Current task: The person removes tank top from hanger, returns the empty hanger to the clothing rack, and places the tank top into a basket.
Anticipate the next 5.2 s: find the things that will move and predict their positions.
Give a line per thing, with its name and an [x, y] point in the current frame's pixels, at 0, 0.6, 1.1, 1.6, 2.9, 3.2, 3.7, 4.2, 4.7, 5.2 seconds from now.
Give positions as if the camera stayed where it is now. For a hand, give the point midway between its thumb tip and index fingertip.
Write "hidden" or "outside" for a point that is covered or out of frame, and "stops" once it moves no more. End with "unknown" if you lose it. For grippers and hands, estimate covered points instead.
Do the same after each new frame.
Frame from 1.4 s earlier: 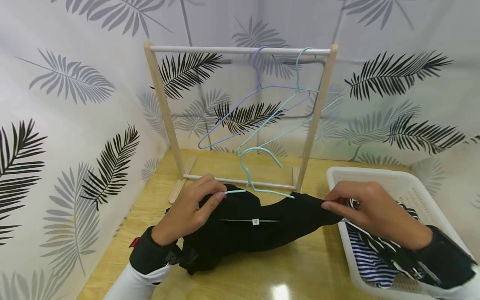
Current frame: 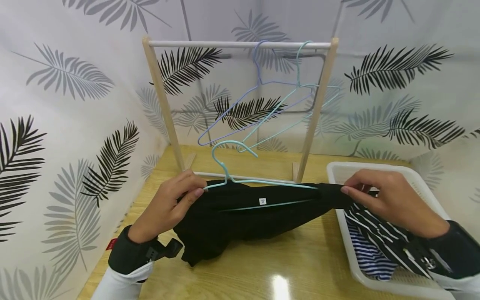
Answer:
black tank top: [246, 217] [252, 212] [254, 210] [252, 217] [243, 232] [242, 232] [243, 228] [242, 227] [241, 227] [236, 224]
turquoise wire hanger: [233, 190] [236, 188] [236, 187] [243, 184] [260, 202] [263, 203] [275, 198] [292, 195] [302, 190] [309, 186]
left hand: [209, 188] [209, 187] [209, 186] [215, 182] [233, 192] [237, 192] [231, 193] [227, 191] [218, 189] [210, 186]
right hand: [337, 188] [349, 187] [351, 184] [331, 196] [317, 205] [317, 206] [332, 202] [349, 198] [355, 194] [361, 195]

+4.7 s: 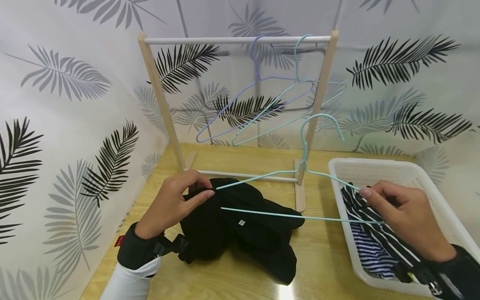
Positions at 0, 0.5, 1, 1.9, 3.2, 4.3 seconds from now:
turquoise wire hanger: [301, 188] [309, 185] [319, 180] [316, 180] [280, 189] [255, 171]
left hand: [215, 188] [208, 185] [207, 185] [223, 194] [221, 181] [194, 178]
right hand: [355, 193] [361, 193] [371, 193] [367, 194] [338, 193] [319, 177]

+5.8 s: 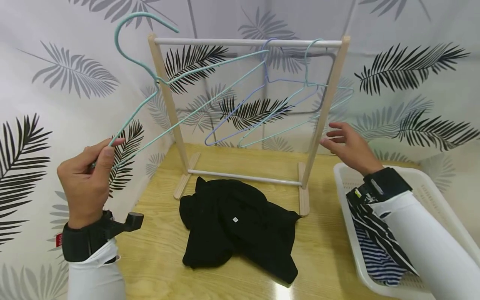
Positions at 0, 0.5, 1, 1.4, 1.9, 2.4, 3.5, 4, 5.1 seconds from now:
turquoise wire hanger: [176, 97] [176, 95] [188, 91] [197, 83] [210, 90] [216, 95] [222, 101] stops
left hand: [127, 145] [131, 137] [151, 124] [162, 114] [177, 112] [183, 117] [182, 118] [179, 110] [234, 152]

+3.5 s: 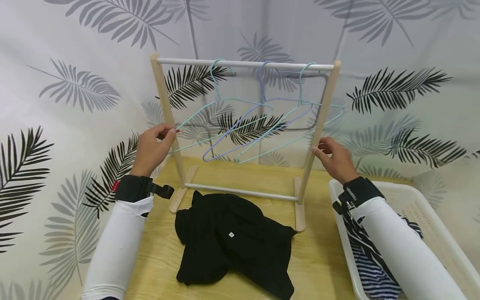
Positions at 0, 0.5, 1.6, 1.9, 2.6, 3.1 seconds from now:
left hand: [182, 131] [179, 124] [232, 165] [241, 177] [251, 192] [252, 203]
right hand: [308, 146] [309, 147] [310, 147] [310, 147] [322, 153] [358, 170]

